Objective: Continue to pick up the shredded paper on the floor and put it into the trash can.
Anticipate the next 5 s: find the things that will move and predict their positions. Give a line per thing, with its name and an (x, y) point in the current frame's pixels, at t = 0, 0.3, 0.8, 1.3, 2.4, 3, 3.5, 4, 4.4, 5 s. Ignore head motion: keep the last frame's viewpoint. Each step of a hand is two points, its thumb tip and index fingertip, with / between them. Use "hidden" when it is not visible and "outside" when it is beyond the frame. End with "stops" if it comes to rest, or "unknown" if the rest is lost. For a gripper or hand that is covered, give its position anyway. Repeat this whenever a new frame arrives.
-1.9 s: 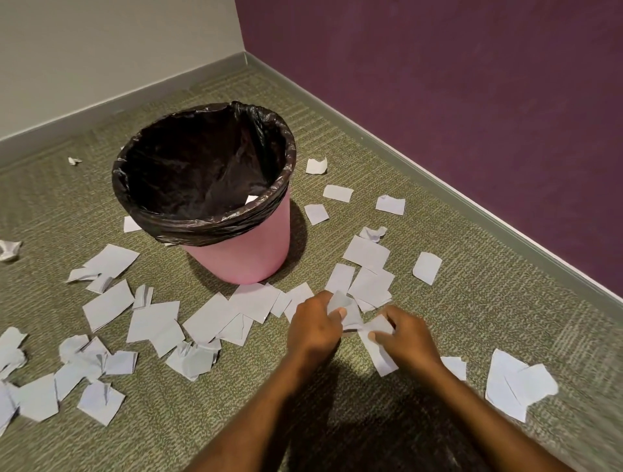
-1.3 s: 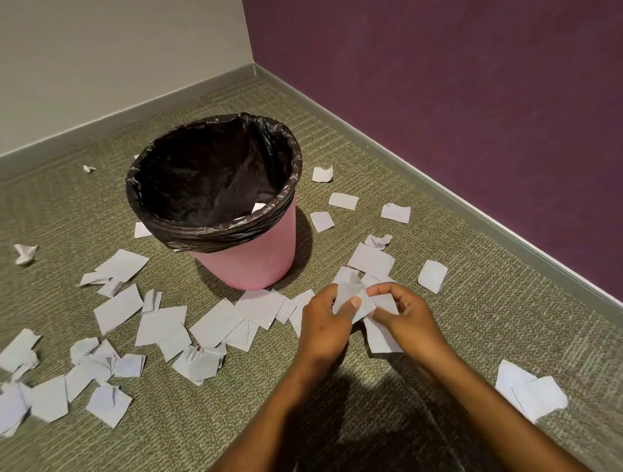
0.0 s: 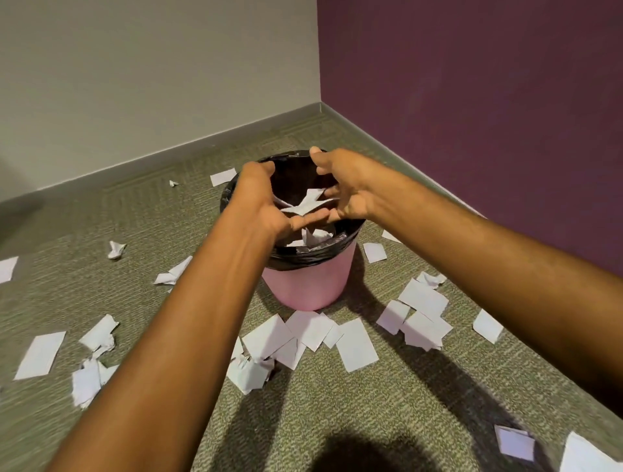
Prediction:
small square paper scrap: (515, 443) (515, 443) (515, 443) (515, 443) (539, 445) (458, 292) (355, 188) (305, 209) hidden hidden
large overlapping paper scraps: (587, 455) (587, 455) (587, 455) (587, 455) (609, 466) (545, 308) (416, 201) (334, 204) hidden hidden
left hand: (283, 169)/(301, 180) (301, 162)/(316, 173) (428, 310)/(434, 309) (523, 469)/(507, 427) (532, 448)/(527, 438) (464, 300)/(464, 289) (369, 205)/(365, 192) (300, 186)/(291, 186) (206, 199)/(208, 205) (150, 339)/(152, 334)
right hand: (309, 158)/(307, 179) (340, 165)/(336, 176) (470, 299)/(464, 298) (510, 381)/(511, 369) outside/(594, 448) (492, 311)/(485, 298) (384, 205)/(382, 199) (321, 184)/(319, 185) (327, 193)/(324, 195) (236, 357)/(231, 345)

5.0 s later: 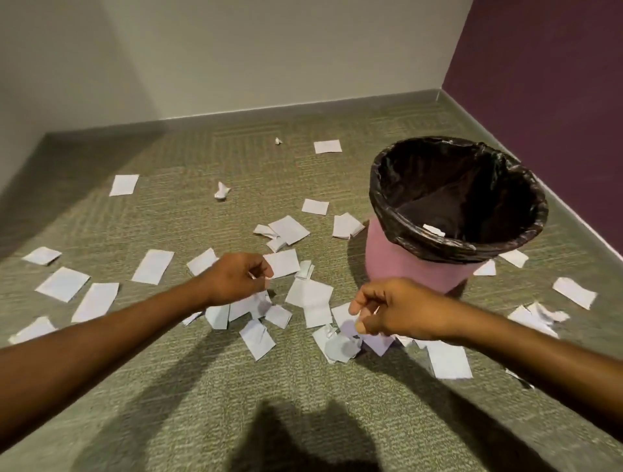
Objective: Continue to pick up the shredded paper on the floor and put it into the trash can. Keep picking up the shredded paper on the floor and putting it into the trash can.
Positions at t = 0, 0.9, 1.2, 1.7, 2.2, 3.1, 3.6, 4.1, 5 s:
creased square paper scraps: (257, 339) (261, 337) (261, 340) (259, 342) (271, 321) (413, 174) hidden hidden hidden
crumpled bunch of paper scraps: (338, 346) (328, 336) (318, 339) (316, 368) (320, 323) (466, 190) hidden hidden hidden
small rectangular paper scrap: hidden hidden hidden hidden (320, 374) (320, 374) (320, 374) (320, 374) (343, 385)
left hand: (266, 284)/(268, 280) (257, 317)/(253, 321) (262, 346)/(254, 332) (260, 339)/(254, 325) (271, 314)/(279, 316) (398, 128)/(441, 166) (377, 130)/(414, 171) (331, 330)/(332, 326) (353, 395)/(333, 365)
right hand: (359, 330)/(355, 317) (331, 339)/(331, 325) (322, 345)/(319, 331) (318, 370)/(315, 362) (304, 333)/(314, 316) (475, 165)/(459, 167) (469, 187)/(463, 184) (364, 305)/(361, 296) (349, 337)/(349, 306)

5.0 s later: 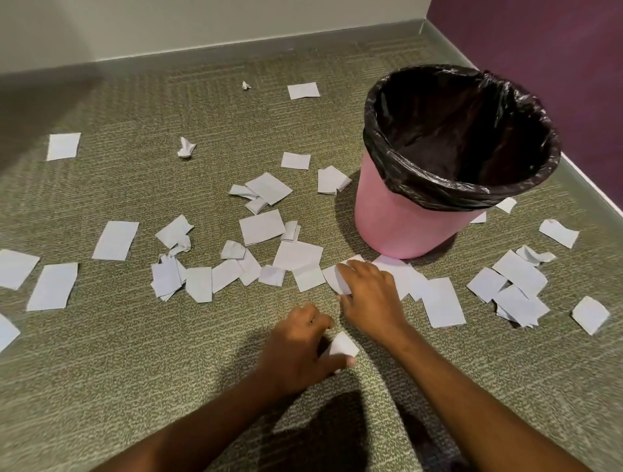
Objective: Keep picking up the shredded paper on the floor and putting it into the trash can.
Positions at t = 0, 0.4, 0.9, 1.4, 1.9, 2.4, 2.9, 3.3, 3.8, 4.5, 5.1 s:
small rectangular paper scrap: (343, 346) (339, 347) (310, 318) (284, 292) (289, 269) (338, 169) (431, 115) hidden hidden hidden hidden
large white paper scrap: (339, 276) (340, 273) (336, 279) (331, 287) (325, 297) (378, 198) (471, 125) hidden hidden hidden hidden
small folded paper scrap: (272, 275) (272, 275) (284, 284) (279, 289) (293, 280) (342, 187) hidden hidden hidden hidden hidden
square white paper scrap: (309, 277) (309, 277) (313, 280) (314, 283) (325, 278) (392, 170) hidden hidden hidden hidden hidden
left hand: (354, 354)/(330, 326) (330, 341)/(326, 336) (276, 282)/(274, 278) (277, 296)/(278, 275) (295, 277)/(304, 263) (342, 184)/(352, 164) (421, 79)/(436, 108) (394, 109)/(415, 121) (355, 262)/(362, 254) (358, 303)/(365, 266) (351, 286)/(347, 291)
right hand: (343, 297)/(341, 266) (355, 285)/(342, 279) (321, 291)/(321, 267) (312, 295)/(317, 277) (307, 277)/(319, 274) (365, 167)/(358, 160) (519, 60)/(460, 89) (516, 90)/(476, 121) (424, 243)/(415, 241) (394, 308)/(390, 301) (394, 293)/(406, 284)

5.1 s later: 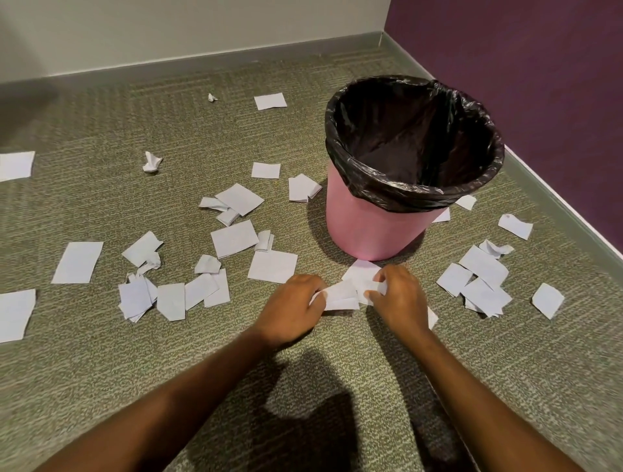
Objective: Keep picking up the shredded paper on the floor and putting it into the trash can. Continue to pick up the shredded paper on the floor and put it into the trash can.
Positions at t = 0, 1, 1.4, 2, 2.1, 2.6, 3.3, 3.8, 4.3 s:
layered white paper scraps: (337, 297) (251, 193) (359, 71) hidden hidden hidden hidden hidden hidden
overlapping white paper scraps: (365, 280) (316, 191) (406, 116) hidden hidden hidden hidden hidden hidden
large rectangular paper scrap: (431, 317) (431, 317) (431, 317) (431, 317) (431, 317) (431, 317) (408, 308) (416, 310) (460, 292)
left hand: (325, 292)/(322, 297) (270, 209)/(284, 201) (326, 90)/(374, 118) (313, 114)/(353, 140) (315, 116)/(361, 144) (391, 275)/(389, 279) (395, 308)/(391, 292) (405, 311)/(398, 291) (460, 275)/(447, 276)
right hand: (368, 294)/(379, 285) (308, 212)/(313, 202) (401, 119)/(403, 109) (427, 135)/(433, 127) (430, 143)/(429, 135) (475, 221)/(472, 212) (391, 323)/(414, 294) (416, 314)/(417, 302) (470, 306)/(492, 299)

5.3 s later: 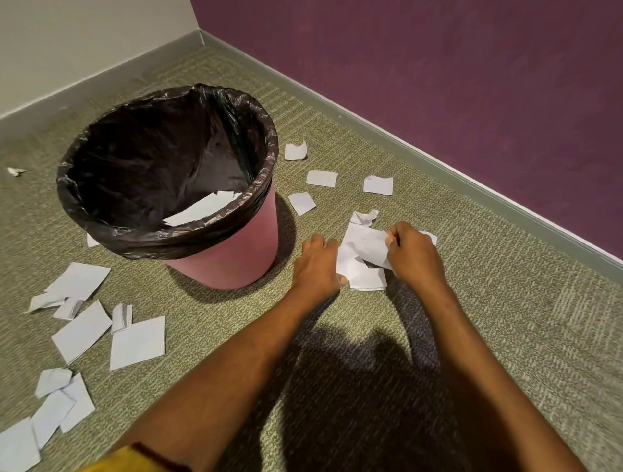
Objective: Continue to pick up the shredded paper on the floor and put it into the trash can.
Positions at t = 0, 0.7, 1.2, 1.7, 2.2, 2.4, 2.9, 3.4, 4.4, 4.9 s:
large rectangular paper scrap: (348, 263) (347, 261) (346, 186) (213, 94) hidden hidden hidden hidden hidden hidden
torn square paper scrap: (373, 249) (362, 238) (384, 180) (283, 82) hidden hidden hidden hidden hidden hidden
wide white paper scrap: (360, 236) (359, 230) (370, 178) (249, 84) hidden hidden hidden hidden hidden hidden
small stacked paper scraps: (369, 280) (369, 280) (369, 280) (369, 280) (369, 280) (369, 280) (369, 280) (372, 276) (322, 203) (330, 215)
small crumpled paper scrap: (364, 217) (364, 217) (364, 217) (364, 217) (364, 217) (364, 217) (364, 217) (364, 217) (364, 217) (357, 229)
rounded white paper scrap: (430, 237) (430, 237) (430, 237) (430, 237) (430, 237) (430, 237) (430, 237) (419, 246) (403, 232) (360, 230)
small square paper scrap: (302, 202) (302, 202) (302, 202) (302, 202) (302, 202) (302, 202) (302, 202) (302, 202) (306, 199) (324, 209)
left hand: (345, 277)/(335, 243) (345, 272)/(335, 259) (355, 197)/(348, 185) (215, 98)/(230, 93) (131, 87)/(186, 112) (238, 104)/(252, 99) (371, 243)/(374, 237) (372, 285)/(364, 262) (315, 211)/(311, 207) (315, 215)/(319, 213)
right hand: (392, 236)/(393, 241) (369, 257)/(373, 227) (376, 180)/(378, 190) (255, 104)/(252, 85) (224, 131)/(237, 116) (290, 135)/(284, 133) (416, 219)/(410, 216) (419, 250)/(424, 240) (398, 231)/(396, 228) (356, 232)/(347, 226)

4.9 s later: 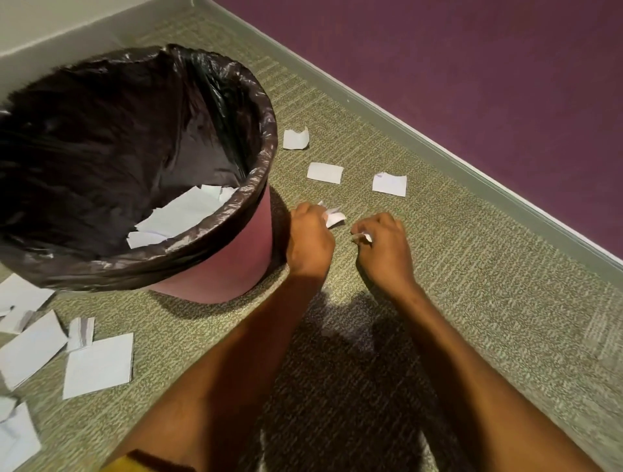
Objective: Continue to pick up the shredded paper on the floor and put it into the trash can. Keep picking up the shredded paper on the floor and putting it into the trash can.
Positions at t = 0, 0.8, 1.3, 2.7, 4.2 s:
small stacked paper scraps: (334, 218) (317, 36) hidden hidden hidden
small crumpled paper scrap: (364, 236) (361, 45) hidden hidden hidden
rounded white paper scrap: (368, 237) (379, 90) hidden hidden hidden
small square paper scrap: (328, 211) (313, 60) hidden hidden hidden
small oblong paper scrap: (325, 172) (325, 172) (325, 172) (325, 172) (336, 180)
small torn paper scrap: (389, 184) (389, 184) (389, 184) (389, 184) (321, 156)
left hand: (317, 217)/(321, 215) (331, 82)/(321, 57) (27, 38)/(33, 82) (346, 181)/(327, 154) (326, 195)/(327, 184)
right hand: (364, 240)/(353, 232) (344, 52)/(341, 32) outside/(193, 18) (345, 254)/(347, 240) (319, 142)/(325, 144)

